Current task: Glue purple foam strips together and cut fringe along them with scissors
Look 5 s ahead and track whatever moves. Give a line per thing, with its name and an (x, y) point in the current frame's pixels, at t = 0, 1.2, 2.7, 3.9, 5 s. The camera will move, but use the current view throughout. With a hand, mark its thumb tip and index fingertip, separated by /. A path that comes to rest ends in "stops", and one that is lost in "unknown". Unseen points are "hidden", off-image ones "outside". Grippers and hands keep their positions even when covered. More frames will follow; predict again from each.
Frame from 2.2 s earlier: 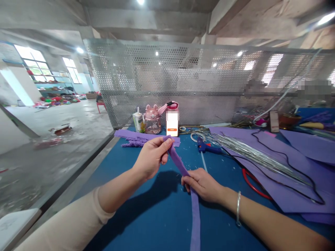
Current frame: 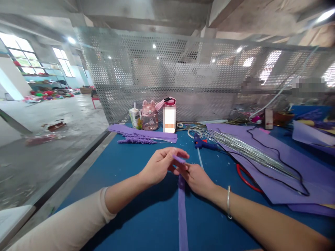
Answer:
long purple foam strip: (182, 192) (179, 179) (165, 154) (160, 150) (173, 160)
red and yellow handled scissors: (242, 172) (242, 172) (233, 170) (192, 183) (192, 183)
blue hot glue gun: (204, 144) (204, 144) (204, 144) (196, 133) (201, 134)
left hand: (178, 148)/(186, 155) (178, 177)/(175, 178) (169, 158)/(167, 162) (161, 148)/(163, 154) (162, 149)/(162, 151)
right hand: (179, 167)/(178, 175) (206, 146)/(203, 138) (249, 175)/(251, 166) (195, 136)/(199, 132) (192, 158)/(190, 156)

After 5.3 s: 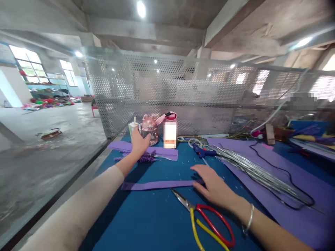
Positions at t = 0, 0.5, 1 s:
left hand: (150, 134)/(141, 126) (156, 116)/(150, 113) (153, 130)/(142, 117)
right hand: (196, 183)/(191, 169) (194, 185)/(188, 176) (193, 186)/(187, 179)

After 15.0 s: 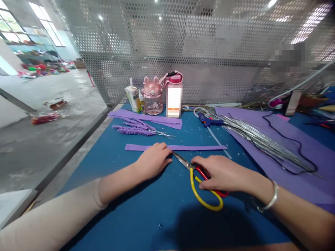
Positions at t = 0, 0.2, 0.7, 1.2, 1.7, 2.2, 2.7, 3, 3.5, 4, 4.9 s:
long purple foam strip: (176, 148) (176, 148) (170, 146) (168, 147) (156, 156) (178, 158) (179, 163) (177, 149) (176, 151) (176, 176) (175, 155)
red and yellow handled scissors: (198, 176) (200, 180) (200, 184) (225, 151) (221, 147) (212, 134) (209, 132) (217, 131) (259, 131) (230, 135) (202, 123)
left hand: (172, 161)/(173, 156) (170, 153)/(171, 153) (163, 146)/(164, 142) (151, 148)/(157, 149) (181, 148)/(179, 151) (187, 156)/(186, 162) (190, 166)/(181, 171) (173, 151)/(171, 153) unknown
right hand: (203, 187)/(197, 172) (201, 180)/(195, 173) (212, 194)/(203, 179) (214, 156)/(208, 142) (206, 147)/(206, 141) (205, 147)/(207, 139) (205, 145)/(206, 139) (211, 141)/(214, 133) (234, 147)/(228, 126) (220, 161)/(212, 145) (193, 137)/(195, 129)

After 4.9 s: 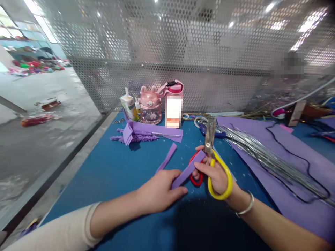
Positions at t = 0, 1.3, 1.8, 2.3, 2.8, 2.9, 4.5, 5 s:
long purple foam strip: (175, 183) (160, 183) (152, 174) (141, 152) (161, 174) (181, 174) (204, 203) (158, 167)
red and yellow handled scissors: (210, 159) (216, 161) (199, 159) (202, 163) (202, 164) (202, 165) (222, 160) (205, 151)
left hand: (192, 193)/(190, 186) (156, 173)/(166, 178) (185, 169)/(186, 164) (168, 160)/(174, 161) (198, 239)/(197, 241) (191, 230)/(190, 235) unknown
right hand: (196, 161)/(197, 149) (207, 172)/(203, 154) (185, 167)/(188, 153) (194, 164)/(194, 156) (194, 167)/(195, 156) (194, 167)/(195, 157) (207, 161)/(206, 151) (194, 150)/(196, 147)

